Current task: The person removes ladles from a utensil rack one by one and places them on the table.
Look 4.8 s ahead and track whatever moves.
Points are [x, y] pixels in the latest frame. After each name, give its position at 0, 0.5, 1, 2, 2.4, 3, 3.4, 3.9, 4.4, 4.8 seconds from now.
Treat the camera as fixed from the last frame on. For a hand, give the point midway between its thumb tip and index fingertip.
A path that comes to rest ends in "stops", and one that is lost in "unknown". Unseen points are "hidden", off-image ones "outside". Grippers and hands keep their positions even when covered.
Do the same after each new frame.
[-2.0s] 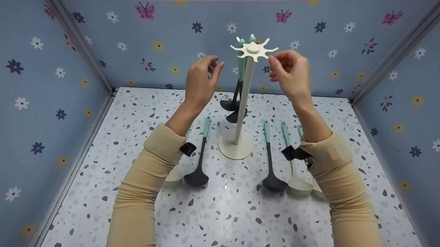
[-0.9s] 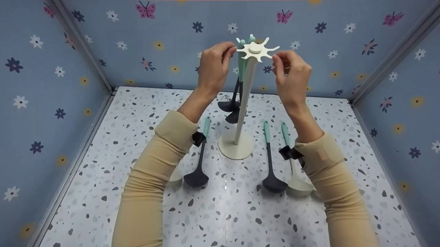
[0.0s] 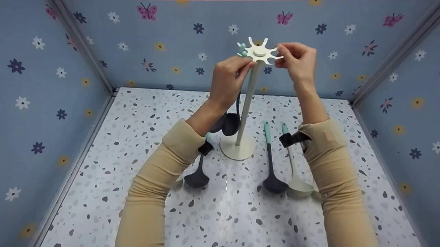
black ladle with mint handle: [219, 123] [219, 129] [231, 89] [231, 89] [230, 93] [230, 93] [230, 93] [222, 90] [198, 92] [180, 102]
black ladle with mint handle: [239, 98] [237, 107] [239, 99] stops
left hand: [250, 61] [254, 62] [240, 71] [221, 100] [223, 103] [225, 106] [223, 106] [217, 102] [193, 105] [174, 115]
right hand: [272, 44] [273, 43] [266, 49] [261, 54] stops

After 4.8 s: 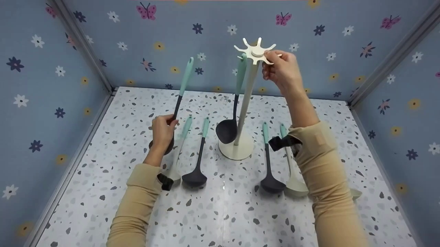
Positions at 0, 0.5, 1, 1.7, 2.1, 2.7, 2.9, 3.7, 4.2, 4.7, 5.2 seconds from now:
black ladle with mint handle: [179, 102] [165, 118] [161, 134] [161, 141] [160, 143] [161, 143] [161, 144] [159, 148] stops
left hand: [173, 114] [157, 130] [151, 144] [151, 150] [151, 149] [151, 145] [151, 146] [173, 131] [199, 123] [220, 116] [230, 110]

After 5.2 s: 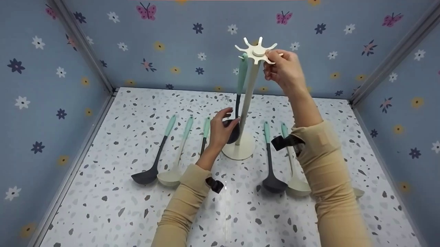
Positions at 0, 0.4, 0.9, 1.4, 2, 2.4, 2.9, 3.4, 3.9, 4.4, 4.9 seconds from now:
black ladle with mint handle: [239, 98] [238, 98] [236, 99] [233, 101] [229, 101] [217, 99] [192, 100] [169, 109] [154, 122] [142, 132] [140, 139]
left hand: [231, 110] [233, 108] [230, 112] [226, 113] [223, 113] [212, 112] [186, 115] [161, 119] [145, 129] [131, 140] [127, 144]

